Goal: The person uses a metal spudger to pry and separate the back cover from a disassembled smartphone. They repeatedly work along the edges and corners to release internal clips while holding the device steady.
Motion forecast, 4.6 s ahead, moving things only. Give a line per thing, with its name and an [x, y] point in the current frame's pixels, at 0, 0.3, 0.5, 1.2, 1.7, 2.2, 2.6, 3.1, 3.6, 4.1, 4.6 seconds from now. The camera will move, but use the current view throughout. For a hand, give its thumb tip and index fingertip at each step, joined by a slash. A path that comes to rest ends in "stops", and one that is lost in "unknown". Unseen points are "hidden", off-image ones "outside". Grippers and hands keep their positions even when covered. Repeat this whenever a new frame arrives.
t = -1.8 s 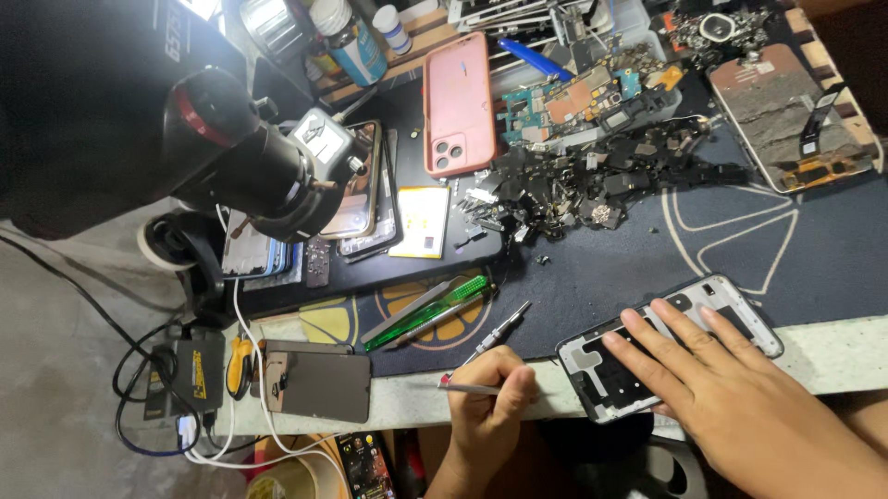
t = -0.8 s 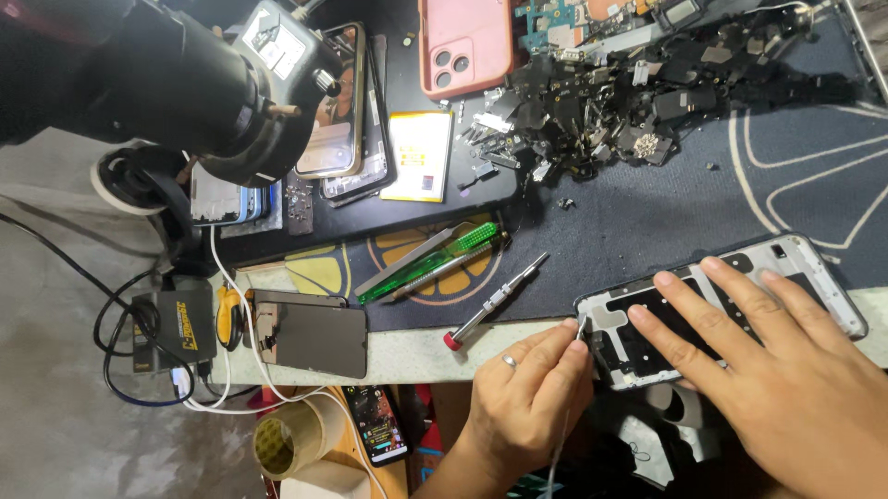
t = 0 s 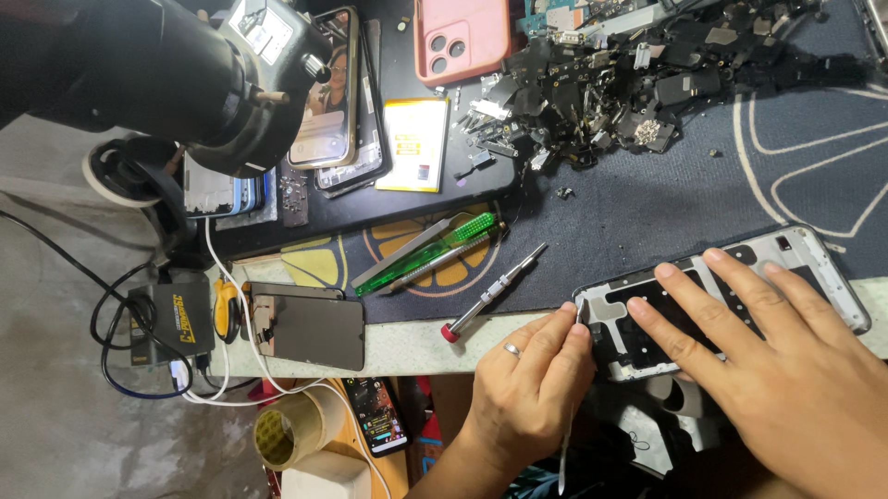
thin metal spudger: [572, 398] [573, 397] [571, 395] [545, 381] stops
left hand: [586, 347]/[578, 323] [583, 343]/[576, 322] [580, 339]/[574, 323] [574, 330]/[567, 322] stops

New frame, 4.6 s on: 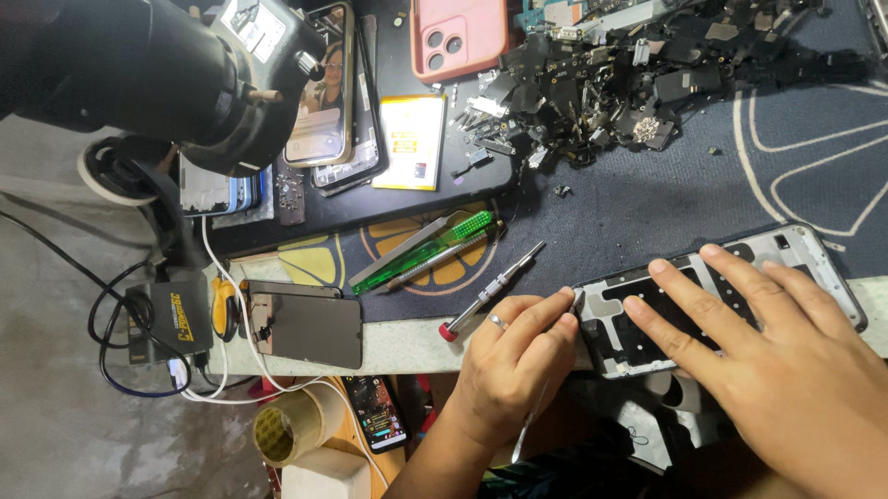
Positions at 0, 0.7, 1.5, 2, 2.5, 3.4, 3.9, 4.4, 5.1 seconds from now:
thin metal spudger: [545, 377] [506, 379] [534, 393] [545, 393] [554, 400] [543, 386] [537, 384] [534, 380] [538, 372]
left hand: [570, 324]/[567, 316] [557, 342]/[548, 327] [579, 346]/[561, 340] [579, 335]/[566, 334] [577, 337]/[568, 333] [577, 326]/[561, 334] stops
right hand: [703, 362]/[639, 292] [717, 366]/[644, 307] [701, 370]/[639, 311] [689, 373]/[638, 312] [696, 373]/[636, 312] [697, 369]/[637, 318] stops

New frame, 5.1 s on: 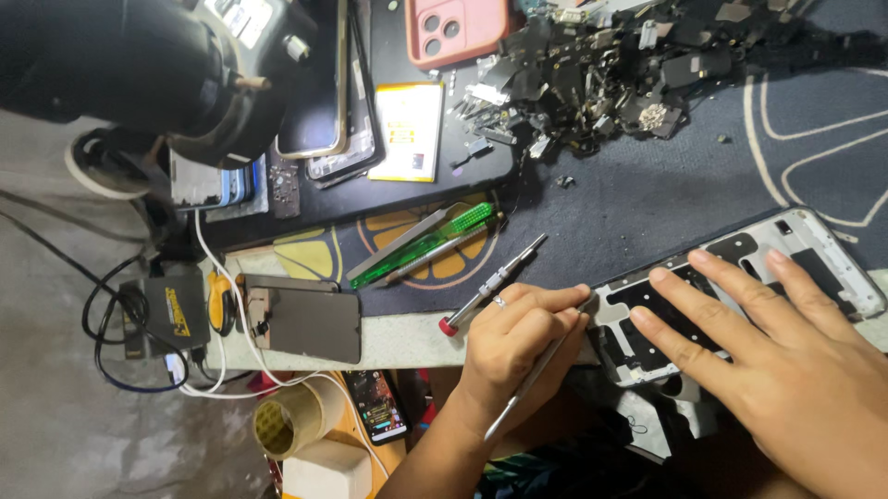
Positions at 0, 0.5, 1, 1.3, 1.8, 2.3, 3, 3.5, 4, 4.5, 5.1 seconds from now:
thin metal spudger: [540, 366] [538, 368] [539, 364] [545, 363] [552, 364] [555, 357] [508, 368] [539, 392] [540, 389] [543, 390] [548, 384]
left hand: [585, 321]/[565, 327] [581, 320]/[563, 328] [586, 315]/[564, 330] [587, 311]/[570, 325] [591, 306]/[580, 314] [598, 305]/[585, 317] [574, 326]/[554, 329] [580, 336]/[567, 338] [577, 331]/[562, 336] [576, 331]/[561, 339] [577, 322]/[563, 332]
right hand: [702, 364]/[642, 313] [705, 362]/[642, 312] [712, 362]/[642, 310] [707, 361]/[644, 311] [707, 363]/[642, 309] [710, 367]/[641, 309] [705, 374]/[645, 307] [657, 363]/[664, 295] [617, 304]/[609, 284] [630, 309]/[608, 279] [629, 308]/[608, 278]

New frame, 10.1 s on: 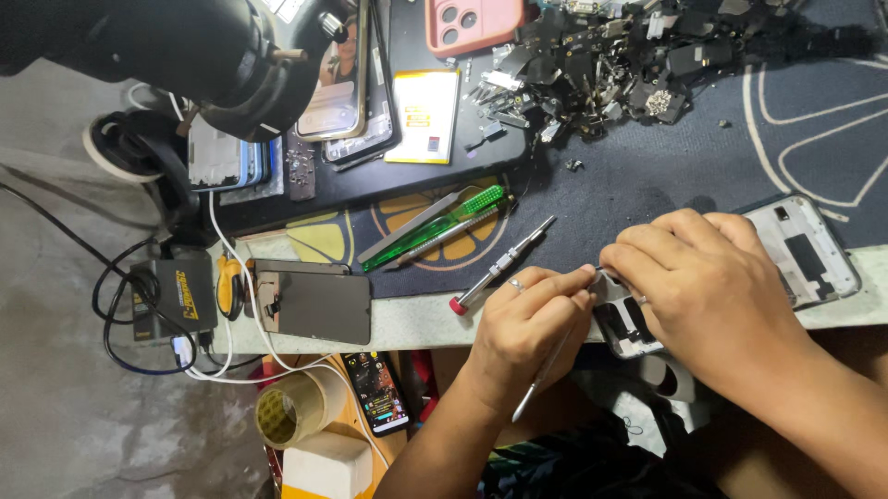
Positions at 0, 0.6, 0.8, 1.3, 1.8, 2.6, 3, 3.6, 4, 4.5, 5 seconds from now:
thin metal spudger: [556, 347] [548, 355] [558, 347] [550, 352] [544, 348] [544, 372] [545, 371] [563, 367] [558, 364] [561, 364] [568, 367]
left hand: [587, 295]/[574, 308] [584, 297]/[572, 308] [586, 296]/[573, 310] [586, 296]/[573, 312] [583, 296]/[567, 311] [590, 324]/[571, 336] [595, 322]/[575, 337] [588, 308]/[578, 316] [587, 305]/[575, 316] [596, 302]/[583, 310] [600, 300]/[588, 312]
right hand: [636, 284]/[611, 257] [635, 283]/[610, 258] [637, 281]/[614, 259] [636, 282]/[613, 260] [640, 279]/[619, 262] [607, 293]/[598, 269] [618, 288]/[610, 269] [627, 275]/[611, 256] [791, 243]/[782, 253] outside [702, 386]/[703, 315]

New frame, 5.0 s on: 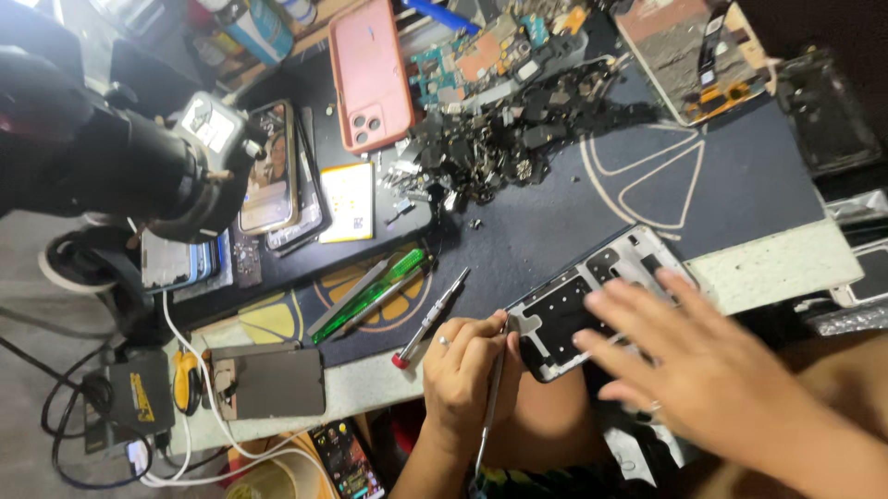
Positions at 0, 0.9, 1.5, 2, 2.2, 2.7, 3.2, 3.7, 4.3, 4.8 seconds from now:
thin metal spudger: [494, 394] [476, 394] [459, 384] [483, 435] [488, 432] [489, 423] [503, 416] [507, 406] [512, 386] [512, 386]
disassembled smartphone frame: [601, 302] [577, 268] [585, 280] [581, 284] [582, 284] [581, 276] [589, 276] stops
left hand: [512, 331]/[501, 342] [510, 347]/[495, 358] [500, 343]/[489, 338] [507, 374]/[498, 376] [511, 377]/[501, 372] [509, 370]/[501, 364] [513, 363]/[509, 355] [516, 363]/[512, 346] [522, 343]/[518, 334] [526, 339]/[519, 331]
right hand: [605, 390]/[590, 328] [596, 324]/[549, 294] [592, 342]/[548, 310] [580, 344]/[526, 309] [582, 342]/[527, 306] [581, 341]/[528, 303] [581, 339]/[533, 302] [580, 338]/[536, 305] [583, 341]/[552, 316] [599, 355]/[547, 318]

